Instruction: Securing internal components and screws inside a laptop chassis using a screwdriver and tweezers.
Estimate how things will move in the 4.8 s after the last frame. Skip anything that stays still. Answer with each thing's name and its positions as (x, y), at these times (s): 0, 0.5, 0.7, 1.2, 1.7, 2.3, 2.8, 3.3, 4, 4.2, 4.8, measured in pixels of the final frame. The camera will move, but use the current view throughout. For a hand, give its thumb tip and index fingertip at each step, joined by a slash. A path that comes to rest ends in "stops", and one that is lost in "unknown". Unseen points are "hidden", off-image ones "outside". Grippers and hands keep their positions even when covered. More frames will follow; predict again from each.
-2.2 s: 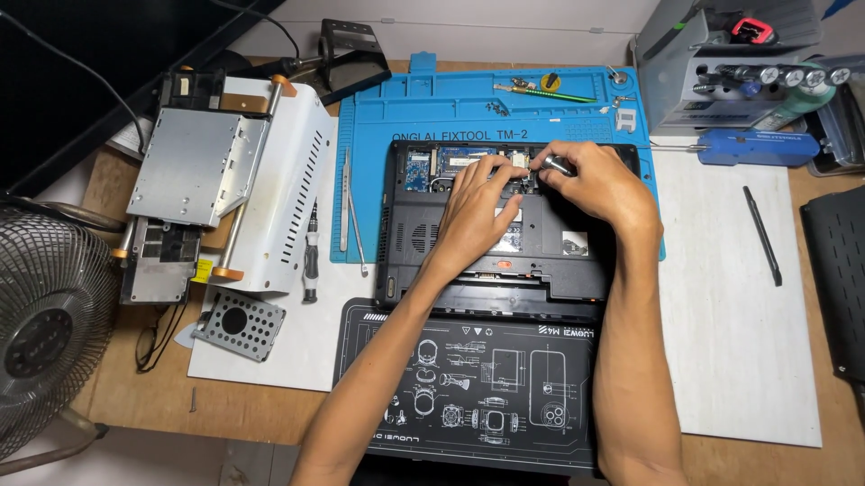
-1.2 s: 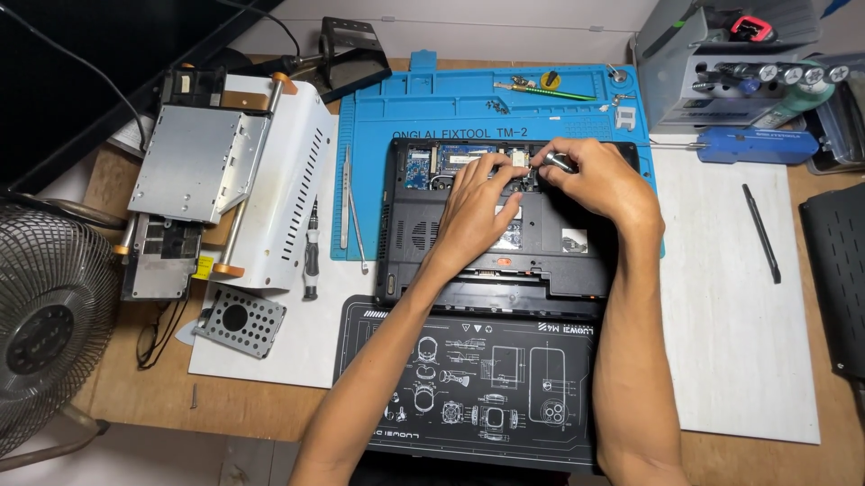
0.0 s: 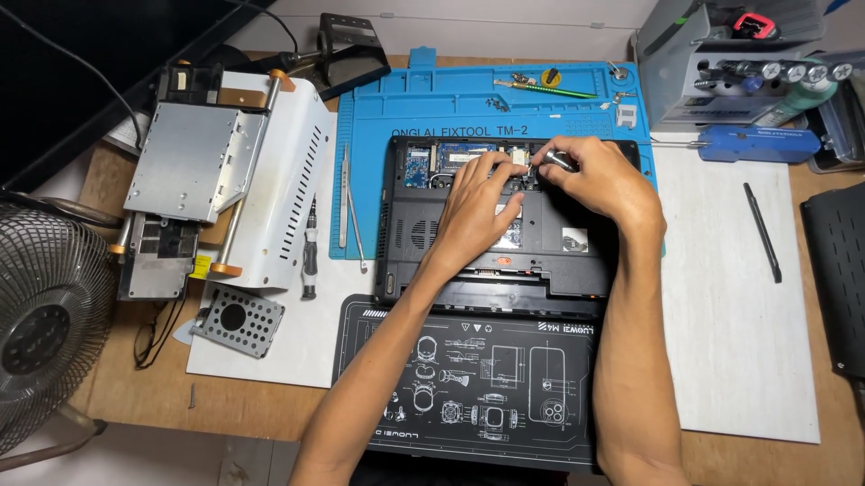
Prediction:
black precision screwdriver with silver cap: (558, 159) (558, 162) (556, 164) (559, 165) (559, 165) (549, 168) (530, 166) (522, 166) (545, 165) stops
left hand: (519, 197)/(525, 171) (519, 197)/(525, 174) (518, 197)/(524, 174) (519, 196)/(524, 173) (518, 197)/(525, 173) (518, 198)/(524, 174) (515, 195)/(519, 182) (514, 198)/(517, 187) (514, 195)/(522, 175) stops

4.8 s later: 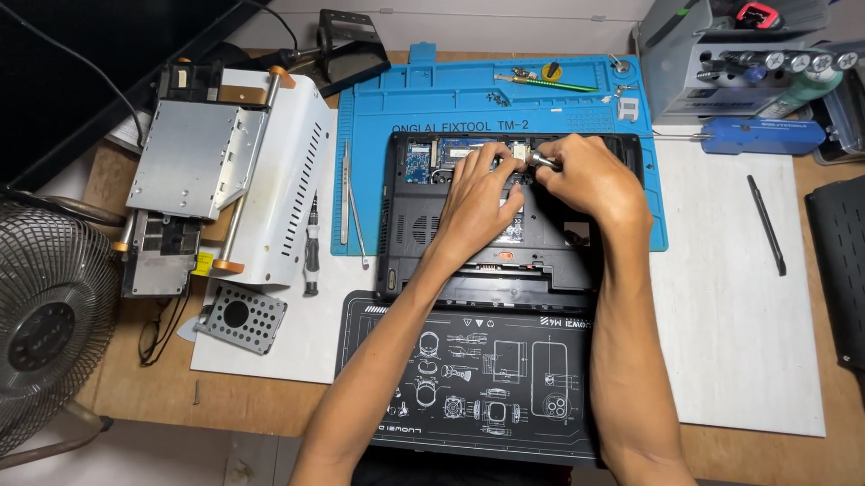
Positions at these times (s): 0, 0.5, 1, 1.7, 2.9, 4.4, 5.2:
black precision screwdriver with silver cap: (543, 161) (542, 159) (543, 160) (543, 160) (544, 159) (526, 152) hidden
left hand: (516, 189)/(522, 171) (516, 189)/(522, 171) (517, 188)/(522, 171) (517, 189)/(523, 171) (517, 188)/(524, 171) (503, 176)/(508, 171) (242, 302)/(236, 289)
right hand: (543, 173)/(537, 159) (541, 172)/(536, 161) (541, 174)/(538, 161) (542, 173)/(538, 163) (541, 172)/(535, 176) (508, 157)/(504, 152) (295, 329)/(287, 286)

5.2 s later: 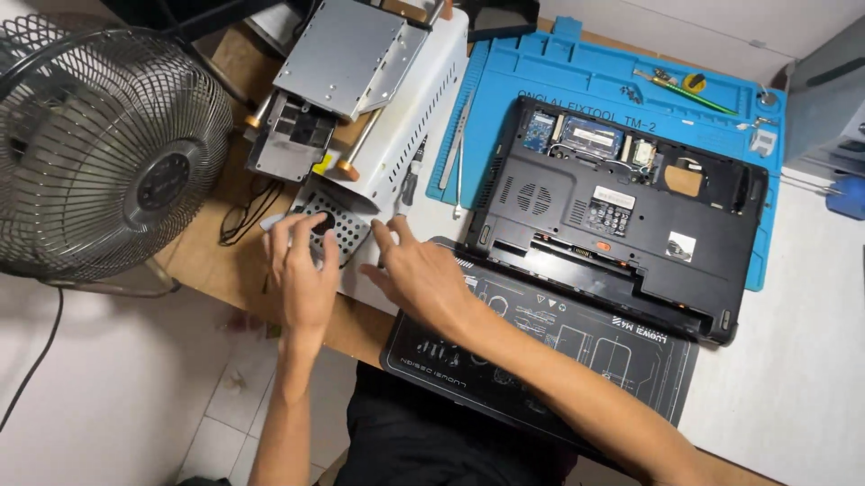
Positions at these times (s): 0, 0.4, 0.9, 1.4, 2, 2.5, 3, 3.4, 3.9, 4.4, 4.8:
black precision screwdriver with silver cap: hidden hidden hidden (423, 251) (676, 155) (739, 168) (747, 169) (741, 167) (732, 169) stops
perforated metal hard drive caddy: (333, 225) (307, 248) (311, 265) (384, 270) (641, 141) (702, 143) (700, 163) (694, 165) (684, 170) (686, 167) (682, 174)
left hand: (326, 233)/(325, 219) (302, 242)/(276, 220) (300, 255)/(283, 232) (350, 266)/(342, 230) (602, 130)/(579, 121) (659, 130)/(646, 129) (658, 157)/(653, 161) (653, 162)/(647, 167) (642, 167)/(639, 171) (649, 161)/(645, 168) (644, 167)/(640, 171)
right hand: (373, 269)/(375, 227) (314, 291)/(336, 236) (352, 294)/(333, 254) (411, 312)/(401, 239) (632, 205)/(659, 124) (690, 194)/(717, 125) (713, 168)/(720, 140) (710, 167)/(718, 140) (701, 173)/(710, 148) (695, 170)/(702, 148) (697, 172)/(702, 153)

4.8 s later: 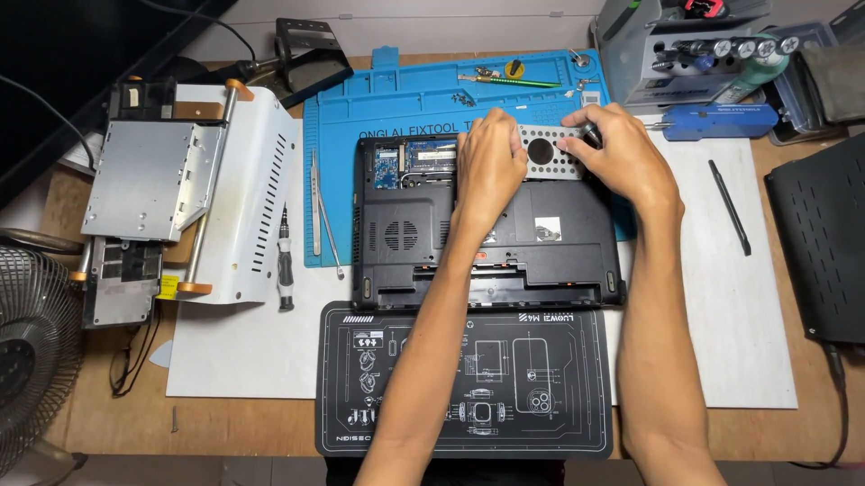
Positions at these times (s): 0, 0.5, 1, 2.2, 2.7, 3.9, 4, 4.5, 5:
black precision screwdriver with silver cap: (591, 134) (586, 134) (600, 134) (596, 133) (645, 113) (599, 145) (598, 145) (587, 143) (595, 120)
left hand: (518, 153)/(512, 160) (516, 159)/(512, 164) (517, 136)/(499, 158) (519, 158)/(506, 158) (512, 156)/(504, 158) (472, 128)/(458, 136) (442, 128)/(420, 129) (411, 136)/(390, 138) (408, 136)/(388, 139)
right hand: (565, 144)/(565, 124) (563, 146)/(562, 124) (570, 149)/(590, 119) (556, 153)/(586, 126) (703, 46)/(668, 102) (632, 79)/(642, 128) (627, 78)/(640, 128) (599, 84)/(616, 130) (587, 77)/(610, 118)

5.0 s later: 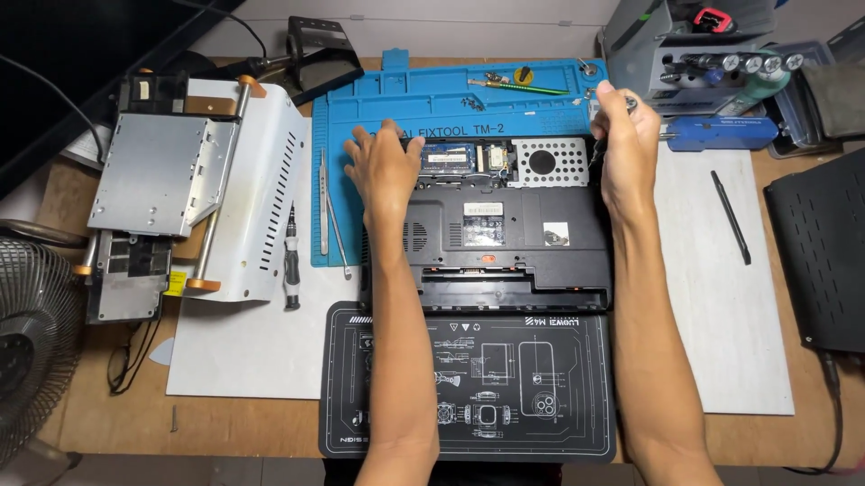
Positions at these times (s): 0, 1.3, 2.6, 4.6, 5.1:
black precision screwdriver with silver cap: (608, 128) (567, 101) (512, 91) (552, 130) (560, 127)
silver tweezers: (323, 204) (323, 204) (323, 204) hidden (352, 143)
left hand: (418, 138)/(398, 141) (410, 145)/(392, 137) (418, 148)/(396, 133) (335, 180)/(332, 162) (340, 121)/(330, 93)
right hand: (603, 86)/(623, 126) (568, 110)/(556, 113) (498, 100)/(502, 93) (555, 142)/(553, 147) (560, 139)/(555, 145)

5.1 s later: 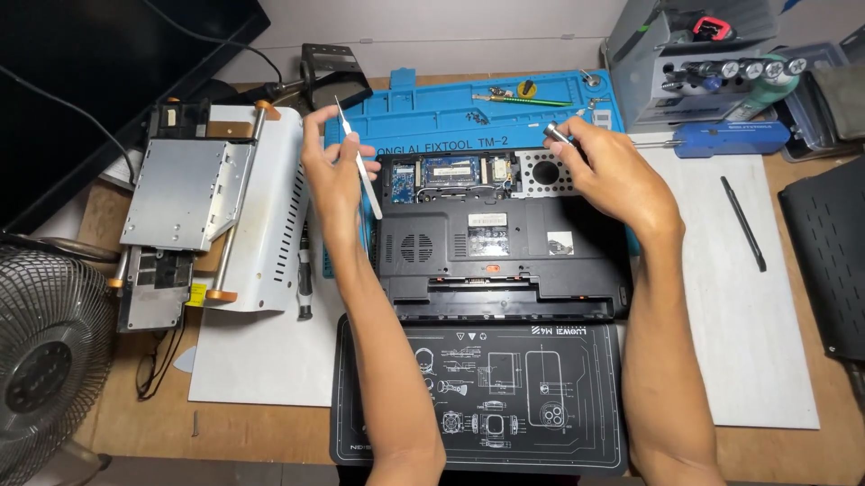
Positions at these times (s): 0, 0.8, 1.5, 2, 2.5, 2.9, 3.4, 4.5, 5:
black precision screwdriver with silver cap: (558, 136) (550, 138) (563, 137) (570, 131) (570, 136) (569, 128) (572, 114) (572, 103) (569, 105)
silver tweezers: (358, 158) (372, 144) (385, 105) (397, 105) (397, 103) (404, 113) (433, 123) (454, 126) (454, 126)
left hand: (347, 137)/(338, 112) (392, 144)/(402, 124) (408, 99)/(406, 100) (418, 102)/(408, 113) (418, 102)/(410, 108) (428, 110)/(422, 110) (452, 122)/(450, 121) (473, 130)/(467, 128) (474, 130)/(466, 129)
right hand: (559, 148)/(555, 155) (549, 150)/(549, 155) (560, 142)/(568, 158) (568, 139)/(574, 152) (567, 142)/(573, 158) (572, 136)/(566, 142) (565, 114)/(569, 111) (583, 90)/(584, 86) (579, 92)/(581, 90)

